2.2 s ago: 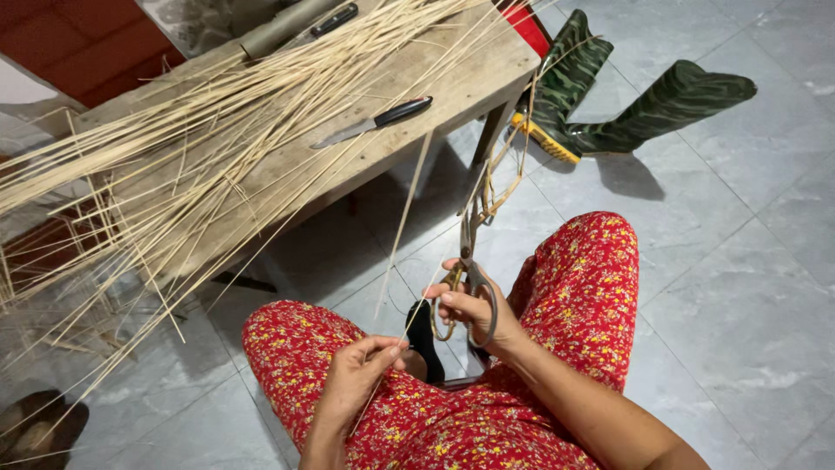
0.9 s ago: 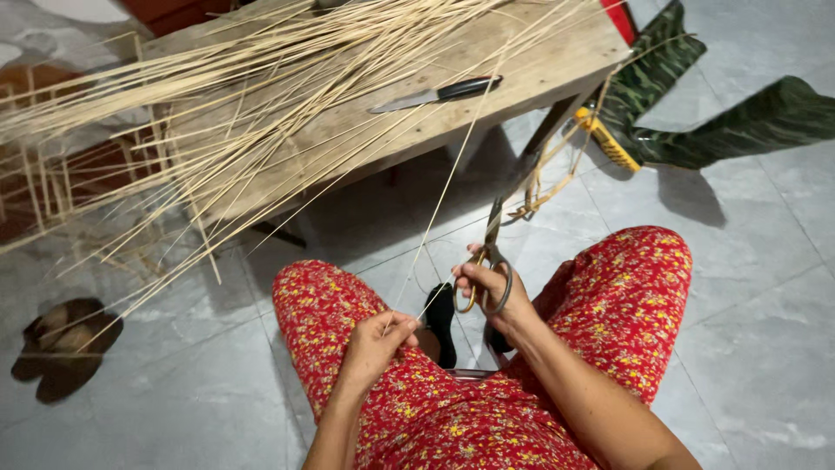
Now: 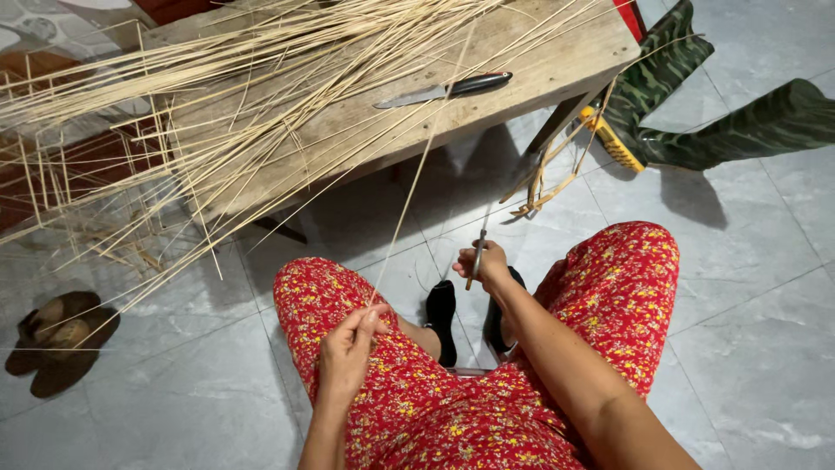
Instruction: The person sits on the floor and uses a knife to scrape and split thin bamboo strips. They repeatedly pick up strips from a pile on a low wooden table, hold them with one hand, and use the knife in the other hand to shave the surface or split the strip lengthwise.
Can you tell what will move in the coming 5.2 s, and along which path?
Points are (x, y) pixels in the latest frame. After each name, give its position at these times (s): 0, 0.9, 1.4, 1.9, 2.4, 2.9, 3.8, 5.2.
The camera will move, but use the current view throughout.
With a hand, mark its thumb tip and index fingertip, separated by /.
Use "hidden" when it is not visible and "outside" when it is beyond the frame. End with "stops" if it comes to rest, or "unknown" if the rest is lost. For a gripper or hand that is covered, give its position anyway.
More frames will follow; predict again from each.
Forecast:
metal scissors: (480, 248) (582, 91) (537, 63) (557, 69) stops
black-handled knife with red and white tip: (446, 90) (446, 90) (446, 90) (441, 98) (504, 117) (542, 291) (488, 360) (485, 364)
thin bamboo strip: (410, 196) (361, 202) (360, 194) (394, 181) (383, 174) (477, 192) (572, 240) (579, 254)
left hand: (373, 315)/(383, 308) (336, 323)/(346, 305) (333, 324)/(338, 305) (346, 320)/(348, 299) (345, 321)/(354, 302) (400, 331)/(418, 320) (438, 354)/(449, 347) (441, 365)/(447, 359)
right hand: (463, 247)/(474, 242) (570, 114)/(583, 100) (555, 80)/(552, 52) (479, 101)/(468, 79) (496, 129)/(499, 107) (538, 298)/(520, 282) (485, 361)/(458, 315) (484, 361)/(452, 329)

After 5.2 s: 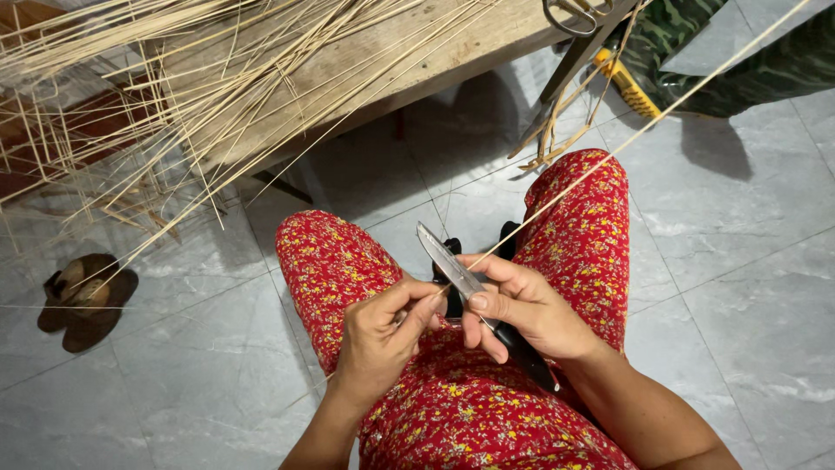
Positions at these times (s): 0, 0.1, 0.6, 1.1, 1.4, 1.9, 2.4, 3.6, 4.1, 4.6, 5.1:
black-handled knife with red and white tip: (480, 300) (480, 300) (497, 287) (490, 287) (487, 294) (519, 270) (484, 289) (547, 214) (557, 197) (489, 248) (556, 199)
thin bamboo strip: (574, 184) (574, 184) (555, 196) (548, 197) (543, 204) (528, 222) (500, 235) (445, 261) (408, 236) (447, 223) (462, 206)
left hand: (435, 300)/(441, 296) (434, 301)/(443, 300) (427, 313)/(437, 306) (426, 310)/(437, 297) (425, 308)/(436, 298) (405, 324)/(413, 311) (426, 304)/(436, 293) (366, 331)/(376, 316) (343, 312)/(353, 301) (421, 262)/(431, 248) (353, 309)/(367, 300)
right hand: (477, 295)/(447, 268) (477, 296)/(448, 269) (493, 280)/(463, 263) (487, 282)/(459, 260) (480, 288)/(452, 267) (512, 261)/(484, 244) (484, 279)/(458, 261) (541, 198)/(515, 179) (546, 171)/(539, 135) (478, 239)/(455, 201) (548, 181)/(526, 132)

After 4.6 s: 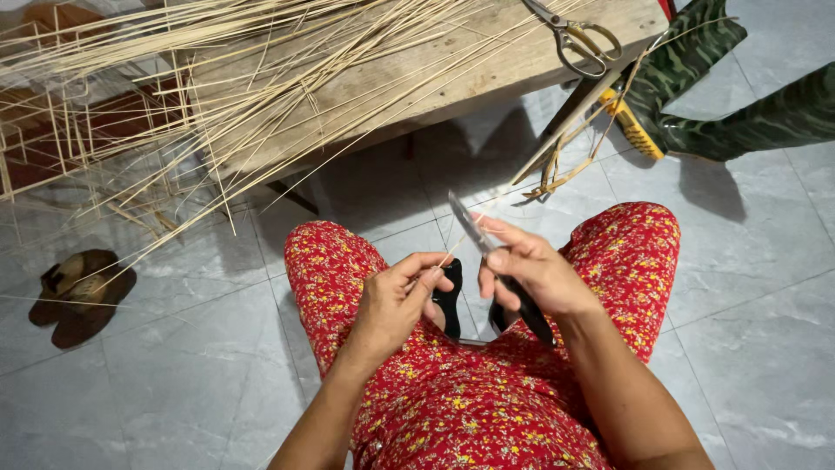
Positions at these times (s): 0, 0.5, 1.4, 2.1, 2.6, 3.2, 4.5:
black-handled knife with red and white tip: (500, 265) (568, 221) (474, 282) (518, 278) (488, 272) (536, 236) (534, 236)
thin bamboo strip: (463, 238) (477, 222) (493, 208) (482, 214) (499, 204) (493, 221) (508, 210)
left hand: (436, 275)/(446, 262) (364, 317)/(378, 309) (408, 303)/(418, 293) (403, 295)/(415, 288) (404, 294)/(411, 288) (399, 301)/(407, 295) (405, 293)/(413, 293)
right hand: (494, 256)/(471, 217) (567, 204)/(545, 156) (466, 272)/(442, 252) (506, 254)/(485, 211) (479, 260)/(455, 227) (529, 219)/(510, 194) (528, 218)/(514, 183)

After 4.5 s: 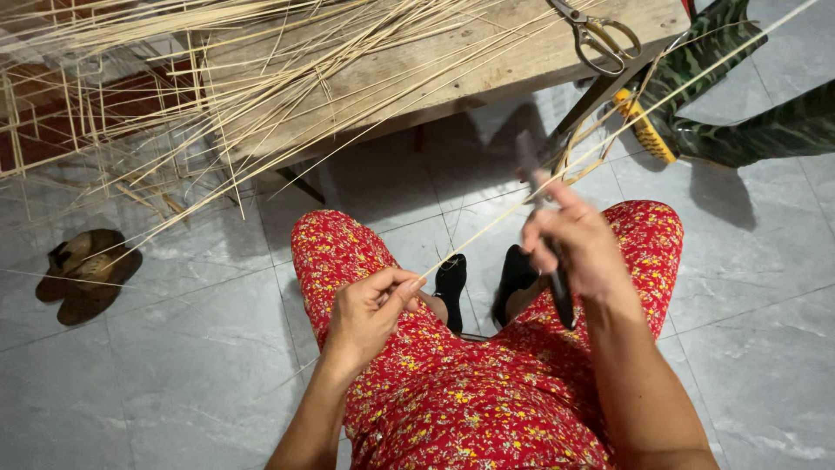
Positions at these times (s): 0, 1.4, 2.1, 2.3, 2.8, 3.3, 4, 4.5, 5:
black-handled knife with red and white tip: (547, 230) (494, 272) (528, 232) (477, 291) (464, 292) (473, 287) (507, 249) (477, 288) (478, 265)
thin bamboo strip: (522, 202) (508, 198) (494, 209) (499, 203) (499, 196) (504, 202) (500, 197) (482, 199) (489, 190)
left hand: (414, 282)/(422, 282) (417, 287)/(425, 277) (412, 281)/(419, 282) (424, 276)/(431, 271) (418, 282)/(422, 282) (423, 278)/(431, 275) (407, 289)/(413, 286) (410, 291)/(417, 283) (398, 292)/(406, 288)
right hand: (541, 212)/(528, 176) (480, 259)/(459, 231) (520, 218)/(503, 193) (470, 271)/(447, 239) (453, 279)/(430, 257) (469, 269)/(447, 239) (499, 231)/(483, 213) (459, 272)/(436, 245) (464, 257)/(447, 234)

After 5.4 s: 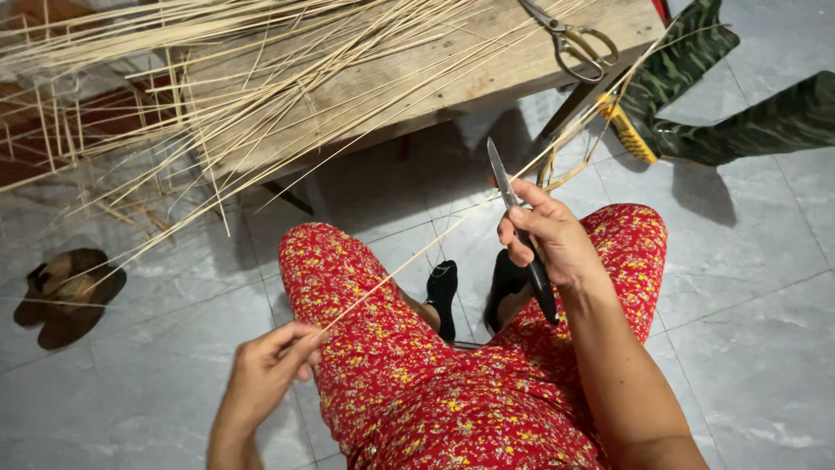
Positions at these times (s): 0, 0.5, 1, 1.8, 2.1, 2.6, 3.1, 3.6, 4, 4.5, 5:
metal scissors: (566, 34) (566, 34) (566, 34) (566, 34) (566, 34) (566, 34) (566, 34) (566, 34) (566, 34) (587, 48) (637, 65)
black-handled knife with red and white tip: (521, 227) (440, 282) (564, 223) (513, 190) (536, 163) (565, 167) (660, 156) (625, 127) (610, 85) (611, 84) (676, 98)
thin bamboo strip: (437, 239) (426, 235) (495, 207) (476, 177) (496, 145) (516, 144) (477, 151) (471, 105) (512, 38) (502, 61) (431, 100)
left hand: (315, 339)/(325, 333) (382, 303)/(394, 292) (267, 348)/(278, 339) (379, 275)/(391, 265) (349, 271)/(361, 255) (387, 231)/(396, 225) (315, 267)/(326, 257) (348, 199)/(351, 183) (392, 120)/(396, 106) (449, 98)/(451, 87) (469, 111)/(455, 87)
right hand: (514, 210)/(496, 183) (428, 271)/(410, 249) (562, 192)/(551, 172) (509, 173)/(494, 149) (532, 141)/(522, 120) (565, 134)/(559, 118) (683, 126)/(681, 109) (615, 96)/(612, 100) (600, 88)/(611, 69) (601, 96)/(615, 76) (647, 110)/(652, 105)

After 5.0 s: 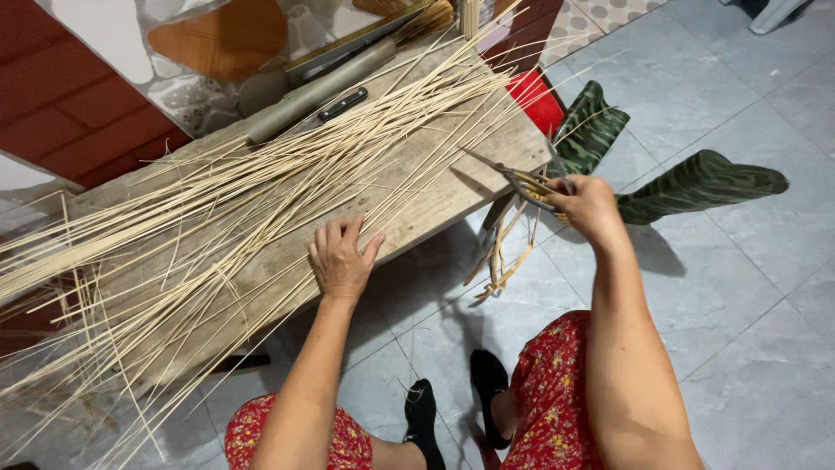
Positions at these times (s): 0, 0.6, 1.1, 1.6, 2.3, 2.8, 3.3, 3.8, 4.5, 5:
metal scissors: (518, 180) (475, 185) (441, 181) (433, 178) (435, 179) (428, 179) (426, 182) (425, 177) (430, 177) (434, 177)
black-handled knife with red and white tip: (568, 183) (531, 188) (501, 183) (498, 176) (503, 181) (500, 192) (497, 195) (494, 192) stops
left hand: (381, 237)/(362, 218) (375, 233)/(356, 211) (371, 233)/(365, 228) (284, 234)/(278, 225) (221, 233)/(219, 231) (276, 188)/(285, 182) (278, 222)/(275, 219) (288, 205)/(279, 199) (272, 191)/(267, 190) (255, 189)/(255, 183)
right hand: (546, 198)/(550, 191) (510, 202)/(512, 190) (487, 192)/(492, 181) (486, 186)/(490, 173) (483, 181)/(485, 172) (474, 178)/(470, 171) (470, 184)/(466, 176) stops

